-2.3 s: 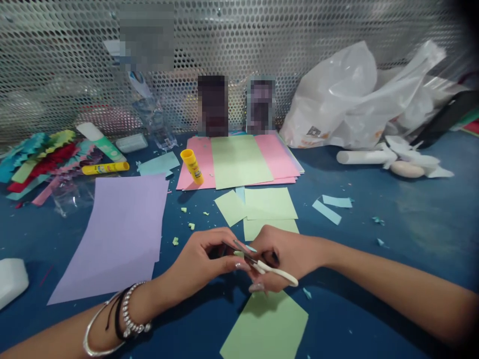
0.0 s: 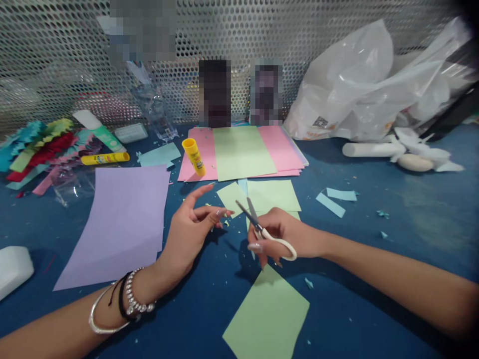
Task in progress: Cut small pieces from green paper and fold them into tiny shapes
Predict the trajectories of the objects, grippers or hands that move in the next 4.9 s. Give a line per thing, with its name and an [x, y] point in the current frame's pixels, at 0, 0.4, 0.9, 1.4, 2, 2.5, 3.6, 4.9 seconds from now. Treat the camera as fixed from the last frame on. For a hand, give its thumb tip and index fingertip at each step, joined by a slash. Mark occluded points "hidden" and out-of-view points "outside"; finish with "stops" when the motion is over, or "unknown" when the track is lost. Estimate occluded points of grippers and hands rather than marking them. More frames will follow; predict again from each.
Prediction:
white-handled scissors: [260, 229] [256, 213] [255, 216] [257, 223] [259, 228] [259, 226] [258, 245] [258, 253]
tiny green paper piece: [229, 212] [235, 214] [240, 216] [238, 228] [243, 239] [245, 238] [226, 222] [221, 233]
left hand: [226, 208]/[214, 188] [229, 209]/[215, 184] [236, 216]/[232, 195] [233, 220]/[231, 245] [239, 233]/[239, 253] [237, 236]/[240, 252] [218, 219]/[216, 240] [225, 234]/[219, 227]
right hand: [250, 254]/[256, 253] [242, 228]/[239, 226] [241, 225]/[237, 230] [244, 245]/[244, 240] [249, 251]/[250, 251] [248, 254]/[247, 254] [255, 271]/[253, 274] [252, 279]/[260, 276]

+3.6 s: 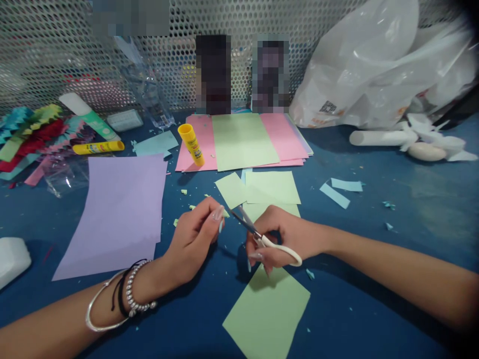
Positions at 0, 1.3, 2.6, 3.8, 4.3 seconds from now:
white-handled scissors: [259, 236] [258, 244] [266, 250] [267, 253] [266, 244]
tiny green paper piece: [225, 213] [220, 224] [236, 238] [238, 243] [240, 233]
left hand: [217, 210]/[215, 232] [224, 226]/[218, 219] [244, 250]/[237, 238] [246, 254]/[251, 245] [252, 262]/[240, 229]
right hand: [256, 263]/[253, 265] [252, 270]/[260, 267] [266, 264]/[272, 267] [269, 265]/[283, 264] [264, 261]/[279, 259]

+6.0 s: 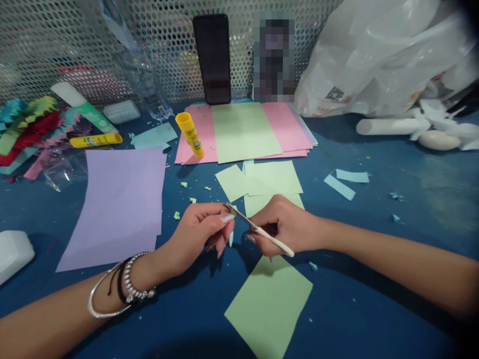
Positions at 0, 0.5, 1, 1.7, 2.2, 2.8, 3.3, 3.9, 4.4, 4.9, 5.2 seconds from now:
white-handled scissors: [258, 229] [259, 227] [272, 235] [276, 234] [272, 236] [273, 230] [273, 235] [273, 235] [273, 234] [274, 225] [273, 230]
tiny green paper piece: [233, 210] [227, 208] [237, 230] [240, 227] [237, 234] [235, 227] [239, 231] [238, 233] [239, 233] [237, 229] [235, 221]
left hand: [231, 215]/[226, 242] [224, 210]/[221, 234] [234, 235]/[216, 252] [239, 230]/[226, 254] [237, 237]/[221, 257] [234, 227]/[219, 251] [237, 233]/[220, 255] [238, 235]/[218, 253] [236, 236]/[218, 251] [235, 227]/[218, 248] [234, 221]/[225, 246]
right hand: [256, 242]/[278, 241] [251, 245]/[274, 247] [270, 241]/[285, 237] [272, 244]/[289, 238] [269, 242]/[290, 237] [270, 239]/[287, 235] [272, 244]/[290, 238] [271, 244]/[291, 237] [274, 239]/[295, 231] [272, 241]/[292, 237] [270, 254]/[281, 247]

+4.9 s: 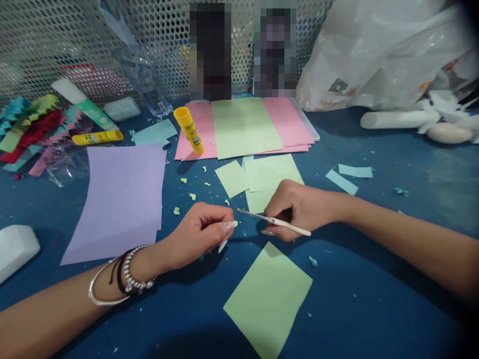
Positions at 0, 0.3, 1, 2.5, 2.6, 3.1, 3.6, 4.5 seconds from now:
white-handled scissors: [273, 220] [272, 225] [266, 237] [269, 254] [270, 254] [265, 254] [263, 240] [262, 241]
tiny green paper piece: [235, 223] [233, 215] [229, 219] [235, 245] [235, 245] [228, 244] [227, 222] [231, 222]
left hand: [233, 222]/[217, 243] [231, 216]/[223, 240] [227, 220]/[223, 244] [227, 250]/[222, 270] [227, 250]/[220, 270] [224, 248]/[225, 268] [223, 227]/[228, 248] [226, 226]/[231, 246]
right hand: [271, 236]/[291, 232] [268, 248]/[280, 242] [260, 255]/[276, 253] [262, 262]/[276, 258] [261, 262]/[275, 258] [262, 256]/[275, 259] [255, 243]/[273, 249] [251, 251]/[270, 250]

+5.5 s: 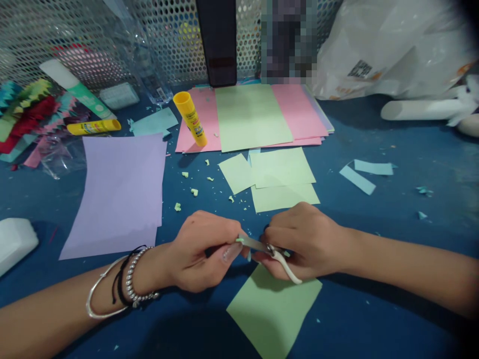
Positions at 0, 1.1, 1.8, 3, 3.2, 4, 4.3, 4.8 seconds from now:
white-handled scissors: [272, 251] [270, 259] [273, 274] [264, 187] [258, 180] stops
tiny green paper piece: [239, 240] [244, 266] hidden [236, 223] [236, 221] [229, 208] stops
left hand: [240, 246]/[248, 262] [243, 268]/[252, 285] [249, 300]/[247, 305] [231, 229]/[232, 255] [230, 227]/[229, 252] [225, 210]/[212, 232] [226, 214]/[214, 238] [227, 213]/[218, 235]
right hand: [263, 254]/[274, 253] [267, 253]/[277, 250] [268, 262]/[280, 259] [271, 205]/[256, 169] [270, 195]/[261, 174] [234, 216]/[251, 229] [233, 221]/[248, 235] [235, 215]/[249, 233]

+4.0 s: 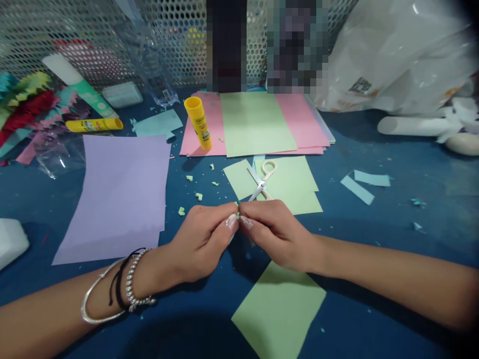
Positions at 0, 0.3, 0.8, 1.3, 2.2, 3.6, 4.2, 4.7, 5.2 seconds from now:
tiny green paper piece: [238, 214] [238, 219] [240, 216] [242, 216] [243, 220] [245, 230] [245, 229] [238, 220] [244, 220]
left hand: [234, 217]/[222, 239] [236, 221]/[223, 246] [236, 220]/[227, 242] [235, 222]/[228, 241] [237, 225]/[228, 242] [240, 233]/[231, 255] [238, 234]/[231, 255] [234, 228]/[227, 247] [235, 230]/[228, 247]
right hand: [243, 223]/[261, 237] [243, 228]/[257, 243] [245, 222]/[259, 241] [248, 227]/[268, 237] [250, 223]/[264, 242] [251, 240]/[269, 245] [251, 234]/[268, 244] [243, 223]/[251, 232] [251, 223]/[252, 236]

